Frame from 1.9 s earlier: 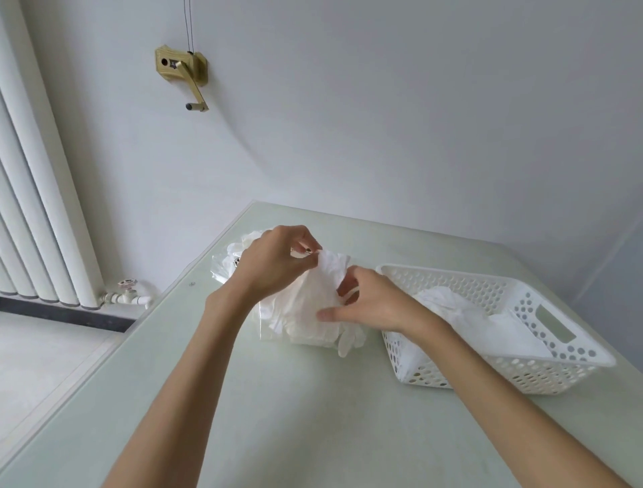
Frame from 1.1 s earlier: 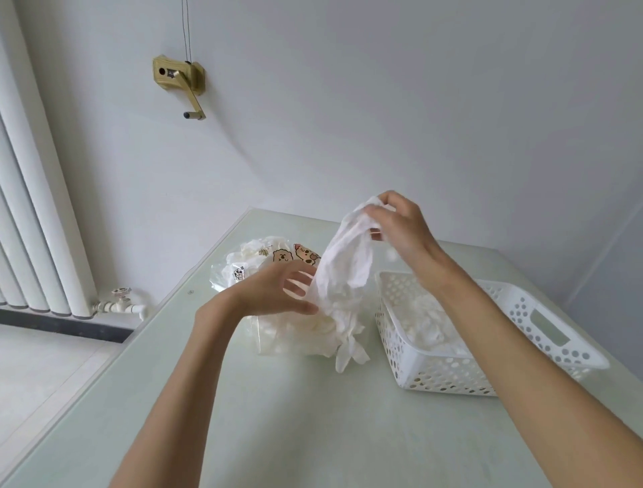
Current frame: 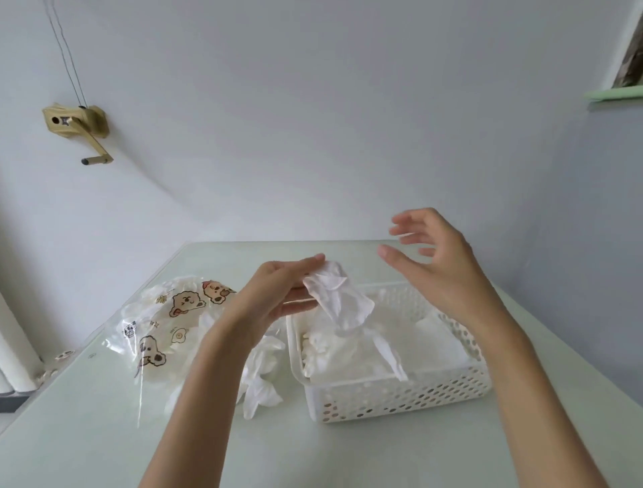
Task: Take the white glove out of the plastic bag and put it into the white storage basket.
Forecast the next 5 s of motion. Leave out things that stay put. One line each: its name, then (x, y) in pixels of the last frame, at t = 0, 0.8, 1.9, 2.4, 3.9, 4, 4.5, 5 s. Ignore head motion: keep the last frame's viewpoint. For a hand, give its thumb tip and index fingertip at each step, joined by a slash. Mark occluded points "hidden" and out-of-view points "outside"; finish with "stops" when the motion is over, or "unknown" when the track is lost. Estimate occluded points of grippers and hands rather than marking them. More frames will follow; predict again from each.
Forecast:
white glove: (344, 305) (368, 308) (382, 337) (386, 337) (372, 347) (372, 347) (372, 347) hidden
white glove: hidden hidden hidden hidden hidden hidden (228, 355) (210, 325)
left hand: (327, 257)/(338, 274) (340, 276)/(342, 286) (356, 279)/(350, 287) (366, 296)/(365, 287) (300, 330)/(311, 316) (248, 354)/(247, 338) (212, 357)/(224, 334) (225, 291)/(223, 303)
right hand: (377, 250)/(393, 221) (385, 254)/(375, 260) (404, 308)/(406, 294) (438, 303)/(428, 279) (405, 317)/(393, 284) (349, 310)/(338, 285) (236, 347)/(246, 343) (223, 285)/(230, 279)

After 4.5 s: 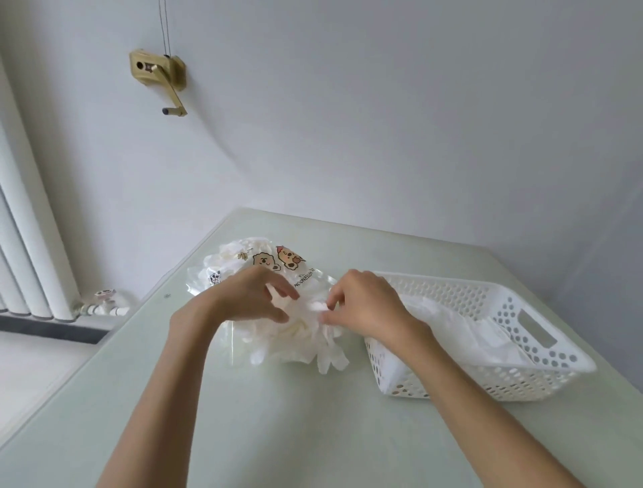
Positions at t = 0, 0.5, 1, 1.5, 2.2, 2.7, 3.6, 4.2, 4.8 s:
white glove: (306, 317) (298, 286) (300, 276) (303, 276) (360, 268) (506, 283) (428, 247) (451, 328) (460, 330)
left hand: (290, 317)/(303, 298) (317, 258)/(314, 268) (289, 242)/(295, 260) (291, 219)/(295, 230) (327, 206)/(303, 178) (432, 269)/(445, 267) (366, 194)/(365, 209) (433, 281)/(417, 273) (431, 290)/(436, 277)
right hand: (316, 311)/(323, 309) (323, 250)/(325, 247) (322, 257)/(321, 257) (308, 240)/(315, 234) (370, 207)/(361, 213) (505, 182)/(503, 205) (471, 202)/(467, 220) (492, 301)/(510, 314) (490, 318)/(515, 336)

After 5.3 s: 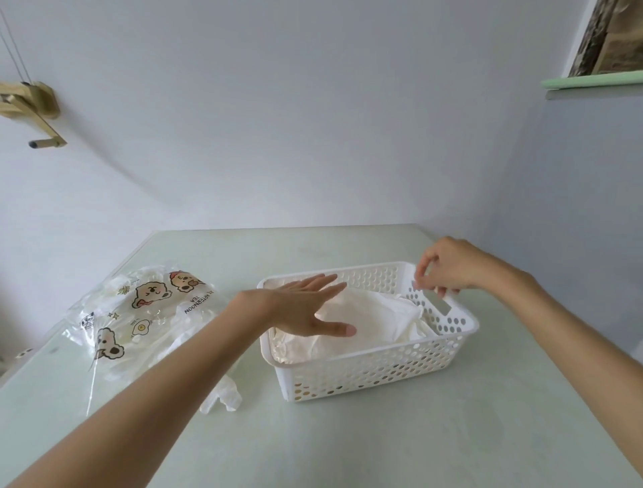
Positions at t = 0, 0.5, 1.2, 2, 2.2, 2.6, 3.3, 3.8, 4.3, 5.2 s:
white glove: hidden hidden hidden (186, 353) (183, 353) (190, 328) (171, 302) (207, 323) (220, 325) (256, 291)
left hand: (350, 330)/(346, 278) (345, 350)/(336, 283) (187, 357)/(185, 325) (191, 346)/(208, 319) (202, 328)/(206, 315) (178, 295)/(178, 319) (145, 255)/(163, 273) (188, 331)/(196, 291) (160, 253)/(191, 278) (233, 255)/(260, 273)
right hand: (413, 284)/(419, 282) (372, 315)/(356, 279) (258, 312)/(249, 303) (194, 325)/(207, 332) (198, 313)/(210, 326) (222, 286)/(214, 285) (214, 325)/(208, 328) (227, 283)/(216, 294) (233, 271)/(235, 285) (269, 224)/(289, 258)

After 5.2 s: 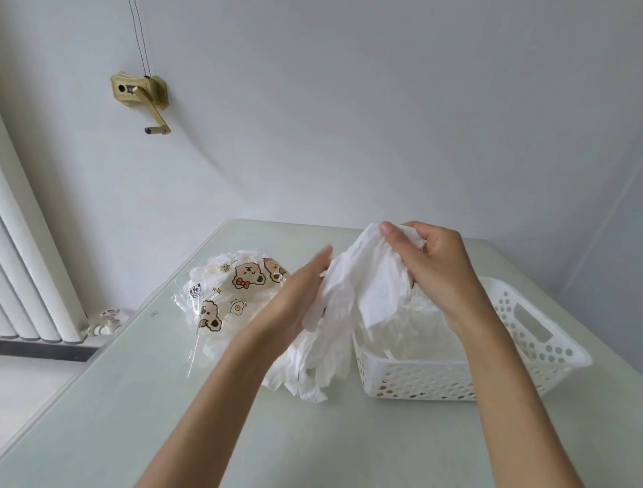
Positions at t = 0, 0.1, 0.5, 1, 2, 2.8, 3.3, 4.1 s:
white glove: (364, 287) (362, 299) (380, 299) (446, 259) (448, 325) (437, 326) (446, 329) (446, 329)
left hand: (337, 249)/(357, 270) (349, 230)/(359, 250) (340, 275)/(343, 288) (403, 213)/(407, 239) (421, 282)/(413, 282) (421, 360)/(407, 296) (429, 316)/(416, 276) (240, 323)/(258, 317)
right hand: (383, 222)/(395, 258) (381, 226)/(396, 263) (406, 262)/(405, 267) (536, 182)/(522, 189) (499, 295)/(501, 296) (459, 352)/(470, 302) (486, 322)/(478, 303) (301, 342)/(309, 350)

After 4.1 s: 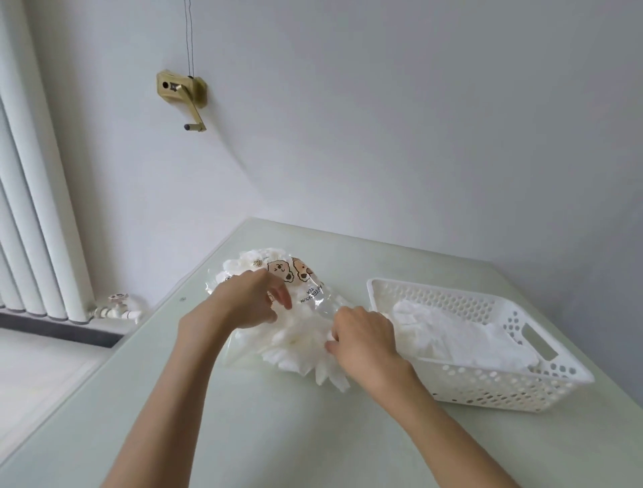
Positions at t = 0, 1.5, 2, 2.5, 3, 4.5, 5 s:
white glove: hidden (292, 296) (292, 282) (300, 283) (352, 311) (440, 262) (475, 266)
left hand: (272, 314)/(291, 310) (284, 260)/(296, 273) (280, 243)/(296, 251) (288, 258)/(307, 265) (308, 277)/(326, 273) (394, 224)/(398, 239) (437, 215)/(438, 222)
right hand: (328, 337)/(338, 344) (317, 361)/(313, 370) (321, 279)/(357, 249) (331, 278)/(338, 280) (373, 294)/(375, 291) (522, 215)/(506, 225) (558, 241)/(550, 243)

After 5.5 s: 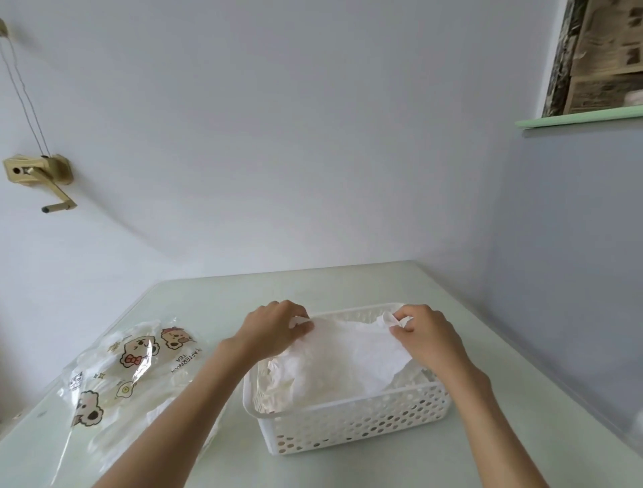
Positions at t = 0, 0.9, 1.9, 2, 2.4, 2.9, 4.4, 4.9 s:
white glove: (342, 357) (345, 367) (361, 358) (361, 358) (361, 358) (361, 358) hidden hidden
white glove: hidden hidden hidden hidden (152, 423) (146, 400) (209, 375) (318, 323)
left hand: (311, 320)/(307, 324) (330, 404)/(320, 340) (125, 402)/(124, 395) (125, 400)/(126, 400) (127, 405)/(154, 395) (159, 358)/(157, 366) (189, 343)/(192, 344) (280, 284)/(289, 308)
right hand: (390, 321)/(390, 322) (381, 375)/(366, 335) (209, 380)/(196, 383) (200, 389)/(194, 399) (170, 400)/(172, 399) (174, 367)/(184, 360) (241, 301)/(242, 307) (368, 234)/(389, 268)

